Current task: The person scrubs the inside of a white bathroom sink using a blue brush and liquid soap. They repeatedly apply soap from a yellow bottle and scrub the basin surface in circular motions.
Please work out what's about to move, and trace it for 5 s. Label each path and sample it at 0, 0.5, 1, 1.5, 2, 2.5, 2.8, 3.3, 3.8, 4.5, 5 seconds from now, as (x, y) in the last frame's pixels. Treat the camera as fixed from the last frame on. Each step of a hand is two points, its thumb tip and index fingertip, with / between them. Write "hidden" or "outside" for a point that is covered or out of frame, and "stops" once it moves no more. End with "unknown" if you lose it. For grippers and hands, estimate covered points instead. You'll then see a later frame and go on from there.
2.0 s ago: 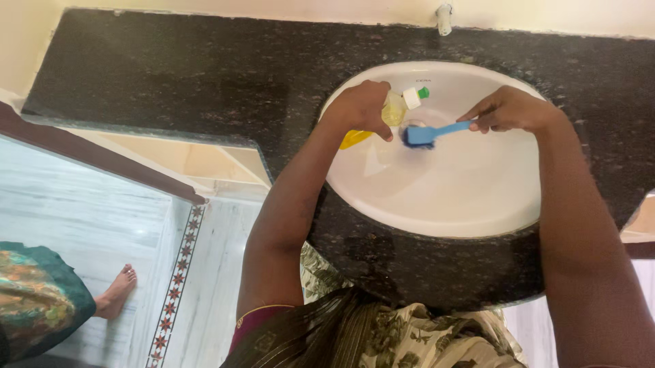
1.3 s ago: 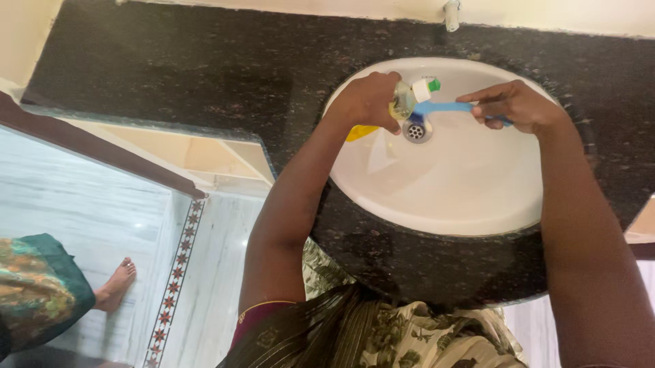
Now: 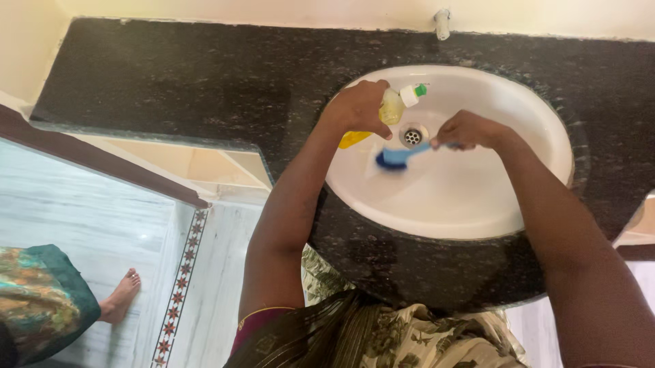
yellow liquid soap bottle: (380, 116) (380, 118) (374, 120) (376, 124) (374, 125) (376, 125) (377, 123) (376, 123) (378, 129) stops
blue scrub brush: (412, 152) (466, 119) (437, 143) (438, 122) (473, 114) (441, 139) (396, 157) (449, 132) (438, 135) (418, 147) (433, 131)
left hand: (386, 138)/(384, 96) (386, 142)/(384, 96) (383, 143)/(378, 112) (385, 146)/(377, 114) (381, 147)/(374, 117) (384, 145)/(375, 115) (385, 145)/(376, 114) (385, 144)/(377, 112) (383, 149)/(376, 119) (378, 155)/(376, 132) (381, 154)/(378, 125)
right hand: (437, 139)/(442, 144) (492, 115)/(502, 117) (456, 135)/(465, 142) (456, 129)/(455, 120) (504, 127)/(488, 115) (465, 140)/(458, 131) (431, 149)/(419, 142) (476, 135)/(467, 128) (468, 128)/(461, 123) (448, 143)/(440, 136) (463, 126)/(456, 123)

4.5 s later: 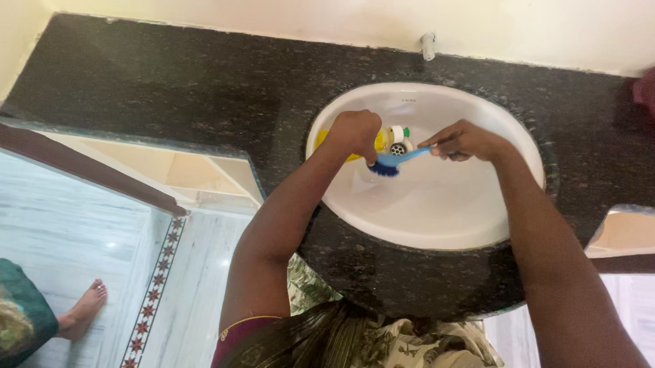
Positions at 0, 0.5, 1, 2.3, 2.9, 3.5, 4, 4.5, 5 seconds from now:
blue scrub brush: (404, 157) (418, 143) (440, 167) (422, 133) (428, 122) (417, 143) (389, 147) (432, 154) (418, 156)
right hand: (433, 154)/(425, 147) (446, 139)/(440, 135) (466, 148)/(463, 149) (444, 131)/(439, 126) (457, 125)/(452, 124) (446, 135)/(442, 128) (419, 142)/(413, 136) (463, 140)/(459, 138) (446, 145)/(444, 140)

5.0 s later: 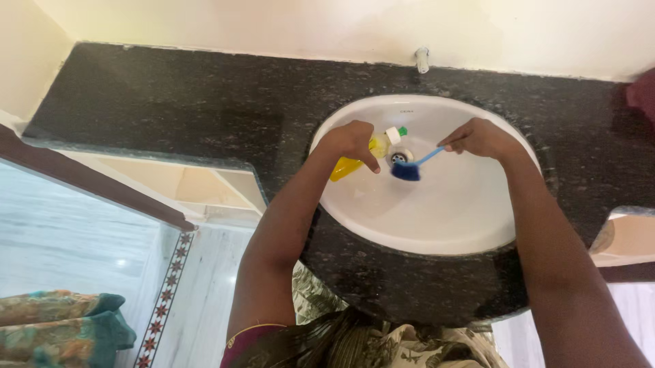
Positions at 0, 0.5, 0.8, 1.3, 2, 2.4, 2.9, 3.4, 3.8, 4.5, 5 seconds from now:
yellow liquid soap bottle: (366, 152) (370, 149) (374, 144) (373, 138) (374, 147) (372, 148) (376, 149) (374, 147) (374, 139) (366, 101) (365, 90)
blue scrub brush: (421, 162) (398, 159) (433, 152) (401, 145) (489, 161) (466, 204) (541, 212) (505, 225) (477, 230) (355, 154) (426, 100)
left hand: (375, 172)/(365, 143) (378, 169)/(369, 140) (382, 164)/(374, 133) (381, 158)/(373, 128) (380, 168)/(372, 142) (376, 170)/(366, 145) (377, 172)/(367, 148) (375, 170)/(372, 140) (380, 160)/(377, 119) (381, 120)/(369, 60) (375, 105)/(367, 51)
right hand: (448, 150)/(446, 145) (425, 149)/(420, 145) (454, 140)/(455, 137) (421, 155)/(402, 144) (497, 171)/(487, 164) (498, 193)/(485, 190) (573, 217)/(560, 204) (533, 223)/(519, 213) (508, 226)/(493, 219) (375, 163)/(367, 149) (443, 111)/(441, 96)

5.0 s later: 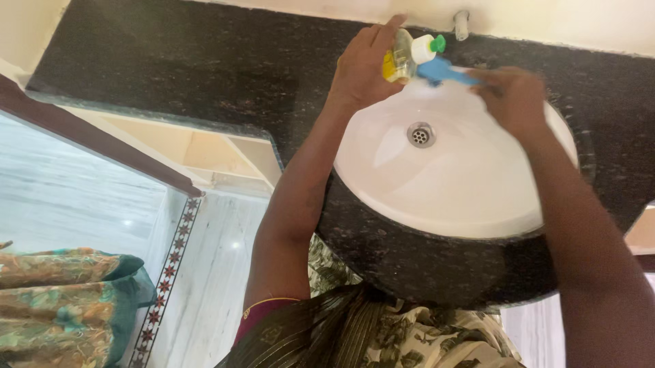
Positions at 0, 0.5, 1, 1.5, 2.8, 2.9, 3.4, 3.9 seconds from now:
yellow liquid soap bottle: (393, 61) (387, 90) (386, 103) (386, 106) (388, 121) stops
blue scrub brush: (455, 77) (504, 67) (508, 138) (455, 133) (408, 166) (416, 155) (419, 166) (418, 162)
left hand: (401, 79)/(402, 15) (390, 112)/(403, 66) (388, 123)/(398, 82) (388, 127)/(396, 85) (388, 149)/(393, 113) (387, 147)/(393, 115) (386, 151)/(388, 124) (388, 150)/(390, 122)
right hand: (472, 91)/(472, 73) (522, 83)/(521, 68) (528, 145)/(524, 132) (468, 142)/(460, 128) (440, 169)/(426, 159) (446, 160)/(436, 151) (455, 162)/(442, 155) (452, 160)/(441, 151)

